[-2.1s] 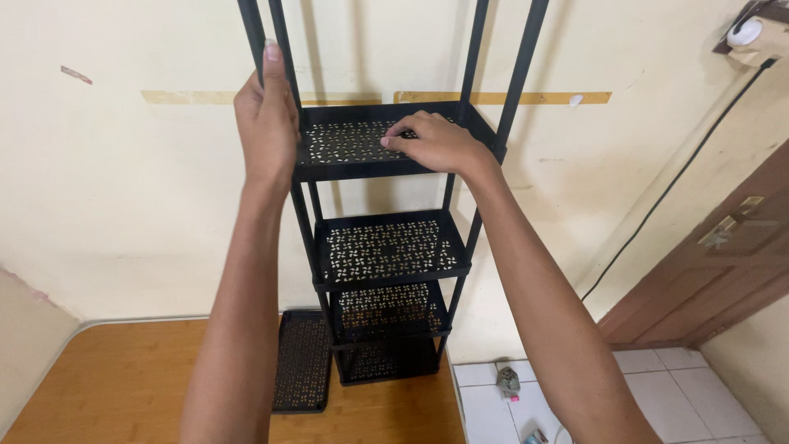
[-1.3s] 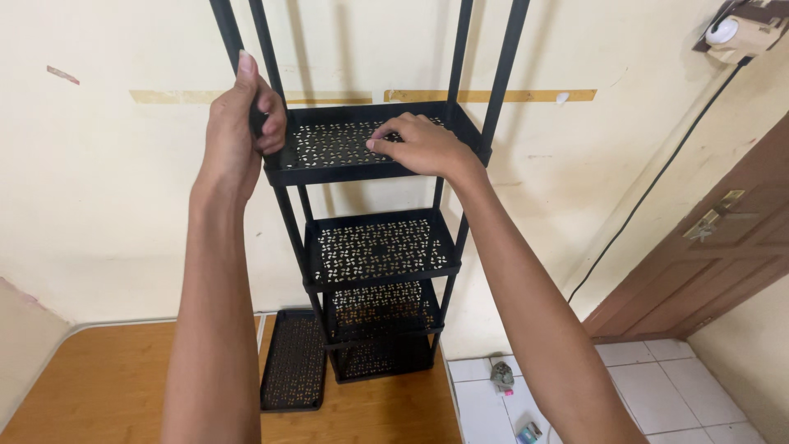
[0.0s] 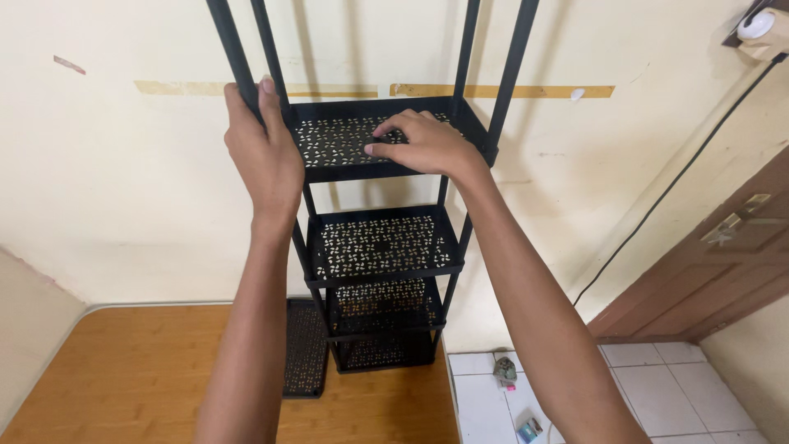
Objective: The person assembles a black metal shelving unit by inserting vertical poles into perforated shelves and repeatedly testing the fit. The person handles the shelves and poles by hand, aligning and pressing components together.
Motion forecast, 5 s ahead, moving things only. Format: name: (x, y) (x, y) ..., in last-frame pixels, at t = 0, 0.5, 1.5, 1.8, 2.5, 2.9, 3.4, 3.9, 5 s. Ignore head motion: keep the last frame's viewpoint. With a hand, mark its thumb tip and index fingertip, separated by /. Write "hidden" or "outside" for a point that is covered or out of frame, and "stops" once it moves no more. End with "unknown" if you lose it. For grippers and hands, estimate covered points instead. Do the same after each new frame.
black shelf pole: (243, 74) (246, 65) (235, 21) (229, 15) (243, 34) (237, 53) (222, 57) (205, 61) (221, 35)
left hand: (264, 85)/(276, 109) (256, 57)/(261, 84) outside/(238, 0) outside outside outside/(211, 2) outside/(220, 55) (196, 24)/(231, 99) (376, 110)/(365, 94)
right hand: (365, 154)/(382, 138) (366, 188)/(377, 138) (379, 197)/(372, 148) (384, 193)/(371, 148) (384, 196)/(372, 150) (382, 196)/(381, 150) (378, 196)/(380, 152) (379, 199)/(381, 152) (389, 147)/(394, 147)

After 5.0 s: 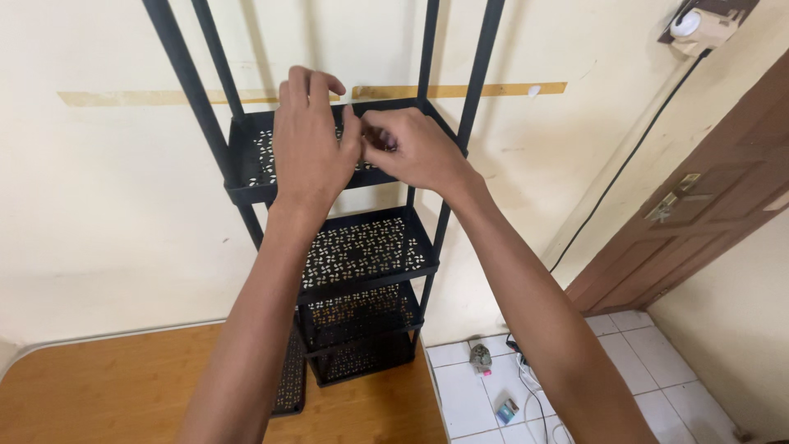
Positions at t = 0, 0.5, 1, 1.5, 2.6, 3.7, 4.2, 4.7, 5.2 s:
black shelf pole: (480, 72) (480, 72) (473, 30) (468, 31) (477, 22) (476, 37) (475, 36) (469, 29) (467, 25)
left hand: (348, 111)/(334, 94) (361, 137)/(334, 116) (359, 142)/(330, 123) (355, 142)/(325, 122) (348, 141)/(319, 125) (347, 142)/(322, 129) (345, 139)/(319, 131) (343, 137)/(317, 131) (340, 136)/(313, 131)
right hand: (362, 148)/(368, 148) (468, 8)/outside (442, 41)/(439, 85) (440, 64)/(428, 96) (449, 12)/(448, 15) outside (457, 5)/outside (438, 74)/(425, 90) (435, 66)/(439, 93)

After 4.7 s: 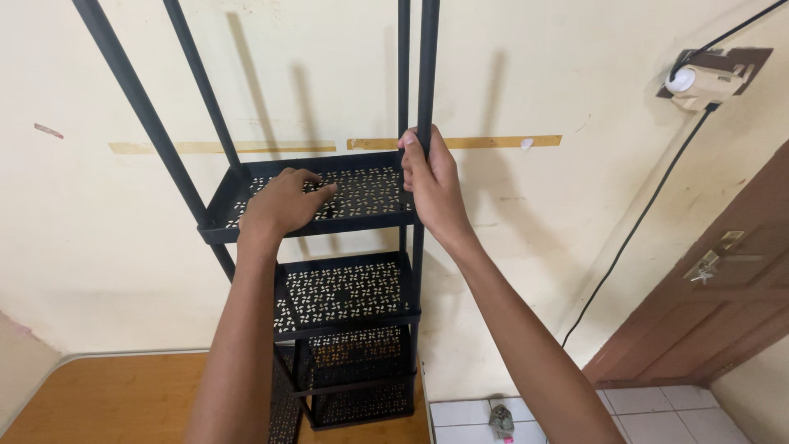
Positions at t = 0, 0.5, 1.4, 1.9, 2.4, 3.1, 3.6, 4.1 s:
black shelf pole: (141, 105) (141, 105) (141, 105) (141, 105) (141, 105) (141, 105) (141, 105) (182, 131)
black shelf pole: (427, 99) (425, 95) (422, 108) (424, 109) (423, 110) (426, 111) (435, 95) (452, 104)
left hand: (334, 189)/(315, 183) (331, 189)/(311, 184) (330, 194)/(302, 183) (331, 193)/(304, 182) (331, 195)/(306, 184) (332, 201)/(305, 183) (321, 178)/(312, 168) (125, 1)/(161, 12)
right hand: (409, 137)/(400, 150) (408, 129)/(413, 152) (431, 62)/(410, 107) (404, 119)/(431, 153) (405, 133)/(430, 162) (448, 57)/(423, 114) (441, 35)/outside outside/(431, 27)

